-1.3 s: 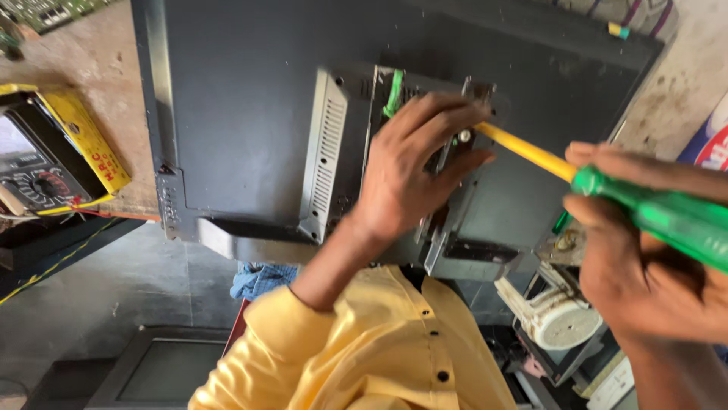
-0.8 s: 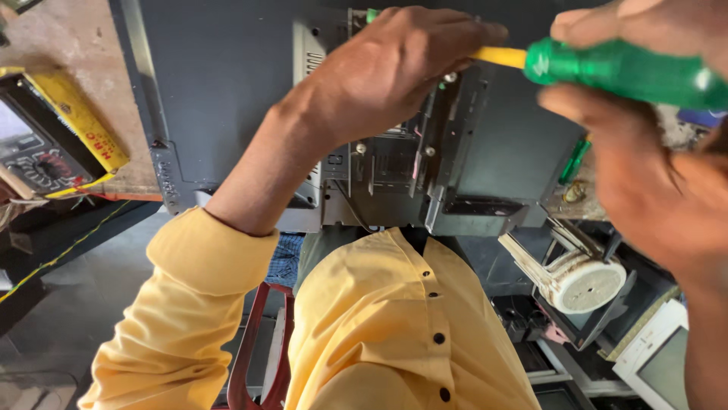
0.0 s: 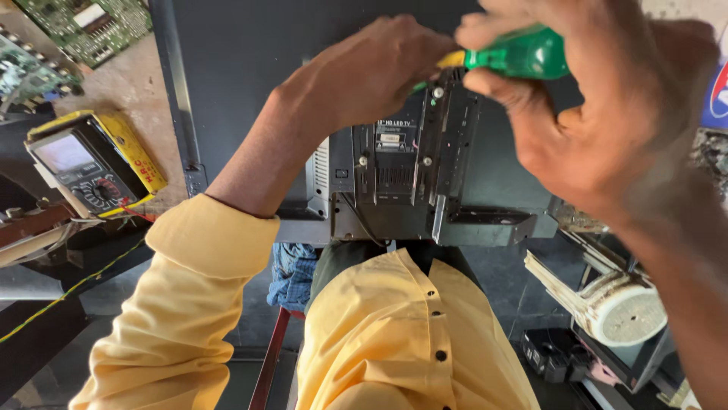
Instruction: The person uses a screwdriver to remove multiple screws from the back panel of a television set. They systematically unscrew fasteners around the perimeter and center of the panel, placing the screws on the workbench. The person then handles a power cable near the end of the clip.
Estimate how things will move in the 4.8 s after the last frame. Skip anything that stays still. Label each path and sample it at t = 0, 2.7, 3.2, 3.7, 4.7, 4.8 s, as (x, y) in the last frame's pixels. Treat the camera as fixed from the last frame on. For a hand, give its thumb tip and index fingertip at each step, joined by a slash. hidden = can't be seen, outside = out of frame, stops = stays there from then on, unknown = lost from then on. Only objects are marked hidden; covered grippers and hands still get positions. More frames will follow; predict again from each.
long screwdriver with green handle and yellow shaft: (462, 58) hidden hidden hidden outside outside

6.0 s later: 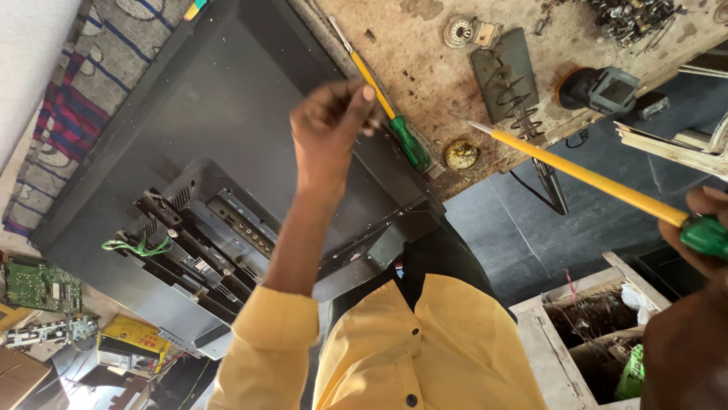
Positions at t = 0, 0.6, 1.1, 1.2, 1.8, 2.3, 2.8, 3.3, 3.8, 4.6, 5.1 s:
long screwdriver with green handle and yellow shaft: (637, 199) (603, 263) (588, 277) (588, 279) (518, 332) (471, 310) (456, 315) (330, 354) (333, 357) (327, 353) (325, 368)
small dark screw: hidden (351, 189) (342, 210) (342, 212) (336, 233) (334, 244) (333, 246) (271, 307) hidden hidden hidden
left hand: (368, 95)/(368, 95) (338, 182)/(350, 177) (325, 208)/(340, 210) (324, 211)/(339, 215) (317, 275)/(321, 264) (316, 286)/(321, 275) (319, 281)/(326, 271) (349, 277)/(305, 240) (353, 279)/(316, 242) (359, 275)/(319, 238) (360, 274)/(323, 235)
right hand: (710, 269)/(693, 255) outside/(703, 292) (723, 337)/(694, 313) (709, 351)/(683, 324) (668, 408)/(602, 360) (574, 374)/(527, 331) (530, 379)/(506, 333) (349, 400)/(349, 379) (351, 378)/(344, 378) (337, 380)/(343, 372) (333, 380)/(331, 381)

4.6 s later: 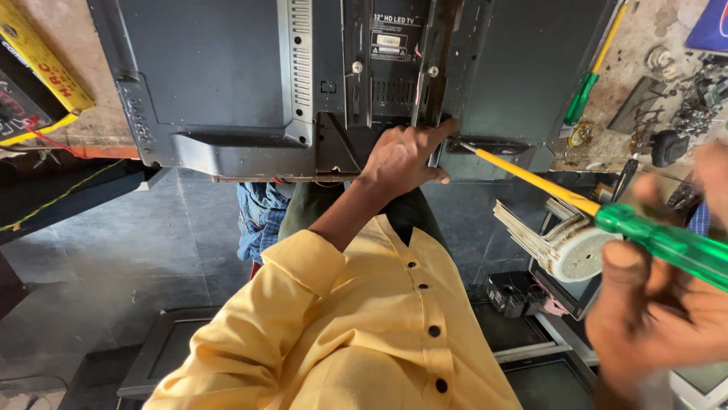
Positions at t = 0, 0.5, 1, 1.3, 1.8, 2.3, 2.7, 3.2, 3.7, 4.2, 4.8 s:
long screwdriver with green handle and yellow shaft: (585, 204) (573, 216) (577, 198) (587, 194) (659, 258) (683, 295) outside outside (682, 226) (529, 232) (479, 227)
small dark screw: hidden hidden hidden hidden hidden hidden hidden hidden hidden (326, 168) (306, 160)
left hand: (447, 182)/(456, 120) (447, 182)/(456, 122) (445, 182)/(454, 119) (440, 174)/(455, 117) (469, 145)/(479, 118) (620, 62)/(639, 50) (605, 58)/(611, 60) (612, 63)/(634, 59) (528, 117)/(531, 119) (323, 162)/(331, 166) (291, 158)/(307, 164)
right hand: (604, 229)/(644, 220) (596, 227)/(648, 219) (600, 214)/(711, 206) (616, 225)/(699, 234) (695, 299)/(715, 277) (710, 345)/(724, 325) outside outside (685, 293)/(665, 271) (563, 291)/(549, 269) (485, 281)/(502, 245)

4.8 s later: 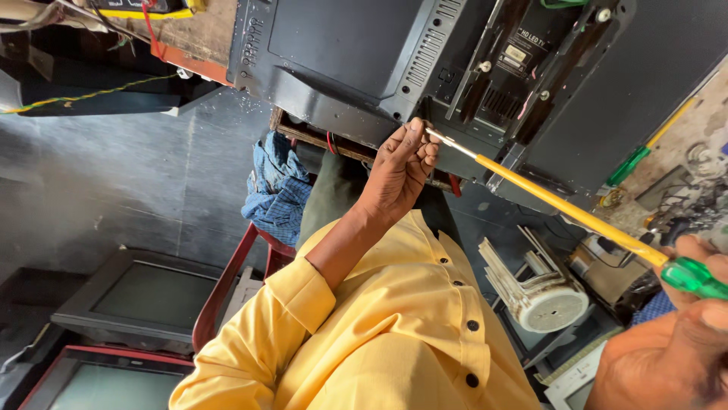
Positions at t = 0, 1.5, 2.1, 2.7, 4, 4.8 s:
long screwdriver with green handle and yellow shaft: (626, 240) (549, 188) (500, 148) (501, 126) (542, 114) (559, 112)
small dark screw: (428, 129) (399, 118) hidden hidden hidden (397, 125)
left hand: (414, 122)/(425, 134) (429, 143)/(425, 138) (465, 165)/(454, 138) (459, 142)/(456, 138) (464, 140)/(450, 140) (387, 70)/(398, 44)
right hand: (626, 289)/(639, 263) (587, 217)/(629, 189) (518, 173)/(554, 140) (543, 159)/(586, 146) (581, 113)/(587, 106) (563, 123)/(558, 99)

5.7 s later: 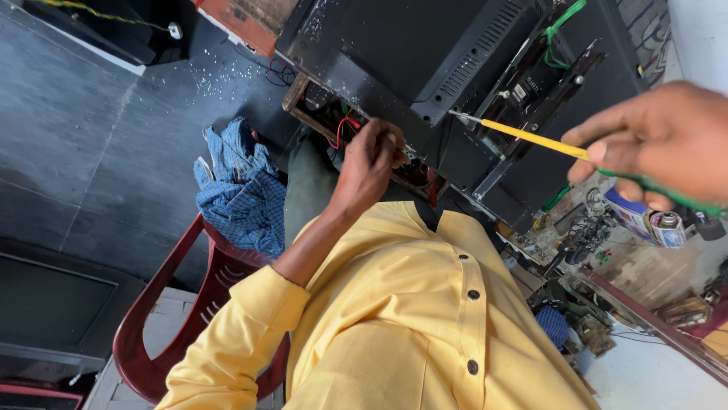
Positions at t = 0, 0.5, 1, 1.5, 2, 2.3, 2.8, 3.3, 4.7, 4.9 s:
long screwdriver with green handle and yellow shaft: (580, 154) (592, 144) (587, 156) (579, 144) (578, 257) (550, 300) (558, 295) (590, 274) (590, 243) (584, 240)
small dark screw: hidden hidden hidden hidden hidden (483, 173) (483, 180) (526, 168) hidden hidden
left hand: (386, 141)/(398, 139) (405, 147)/(417, 150) (424, 157)/(426, 155) (429, 151)/(429, 155) (448, 137)/(449, 149) (477, 163)/(474, 174) (479, 168)/(478, 175) (494, 176)/(495, 179) (545, 224)/(564, 211) (539, 213)/(544, 207)
right hand: (596, 171)/(580, 140) (606, 163)/(590, 140) (611, 173)/(573, 138) (602, 169)/(576, 135) (593, 278)/(583, 245) (564, 327)/(555, 307) (567, 319)/(562, 291) (602, 313)/(615, 299) (617, 265)/(635, 265) (609, 267)/(634, 260)

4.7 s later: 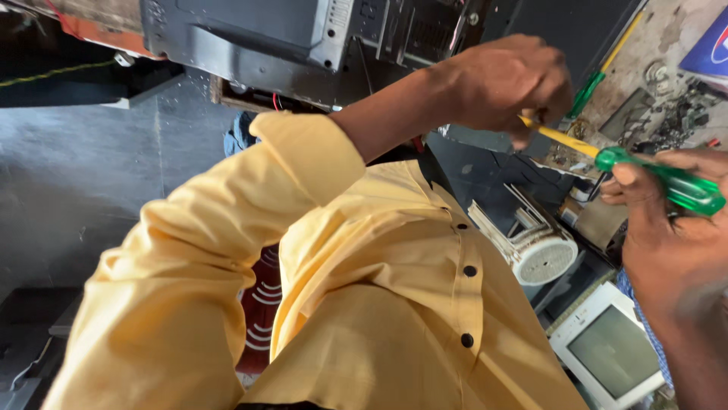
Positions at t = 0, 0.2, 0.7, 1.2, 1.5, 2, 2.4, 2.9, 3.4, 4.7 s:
long screwdriver with green handle and yellow shaft: (589, 150) (584, 147) (584, 132) (578, 118) (573, 127) (591, 112) (593, 120) (595, 122) (617, 143) (591, 158)
left hand: (529, 143)/(548, 117) (525, 131)/(530, 120) (529, 127)/(535, 116) (520, 125)/(515, 114) (490, 128)/(513, 120) (515, 116)/(513, 109) (520, 118)/(520, 106) (500, 103)/(501, 107) (483, 117)/(494, 112) (445, 159)/(466, 107)
right hand: (627, 169)/(660, 161) (614, 177)/(652, 155) (632, 160)/(638, 155) (610, 149)/(626, 122) (636, 148)/(641, 141) (659, 142)/(669, 148) (673, 157)/(677, 167) (673, 151)/(667, 121) (655, 146)/(656, 157) (620, 168)/(595, 142)

